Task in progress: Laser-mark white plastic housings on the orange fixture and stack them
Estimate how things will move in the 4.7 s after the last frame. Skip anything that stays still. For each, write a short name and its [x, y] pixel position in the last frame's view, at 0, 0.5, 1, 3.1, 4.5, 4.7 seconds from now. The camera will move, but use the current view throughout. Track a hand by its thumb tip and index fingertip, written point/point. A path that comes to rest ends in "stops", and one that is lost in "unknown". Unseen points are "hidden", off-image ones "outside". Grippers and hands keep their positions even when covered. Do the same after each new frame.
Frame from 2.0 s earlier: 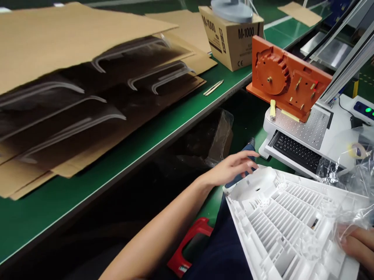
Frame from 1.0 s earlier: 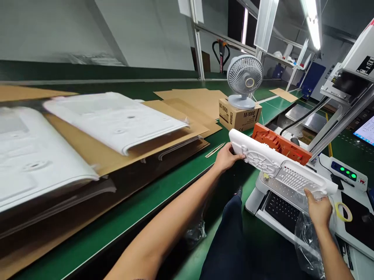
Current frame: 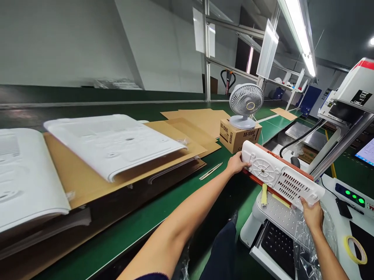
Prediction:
clear plastic bag: [311, 245] [314, 254] [316, 263] outside outside outside
left hand: [250, 165]/[246, 154] [251, 163]/[246, 156] [252, 167]/[245, 158] outside outside [258, 277]/outside

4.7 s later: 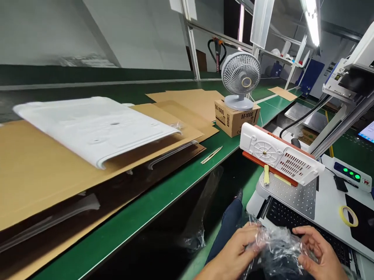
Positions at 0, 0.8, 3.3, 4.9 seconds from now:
clear plastic bag: [279, 252] [287, 258] [311, 253] [306, 241]
left hand: [264, 244]/[264, 256] [278, 218]/[270, 215] [312, 274]/[313, 276] [290, 261]/[288, 237]

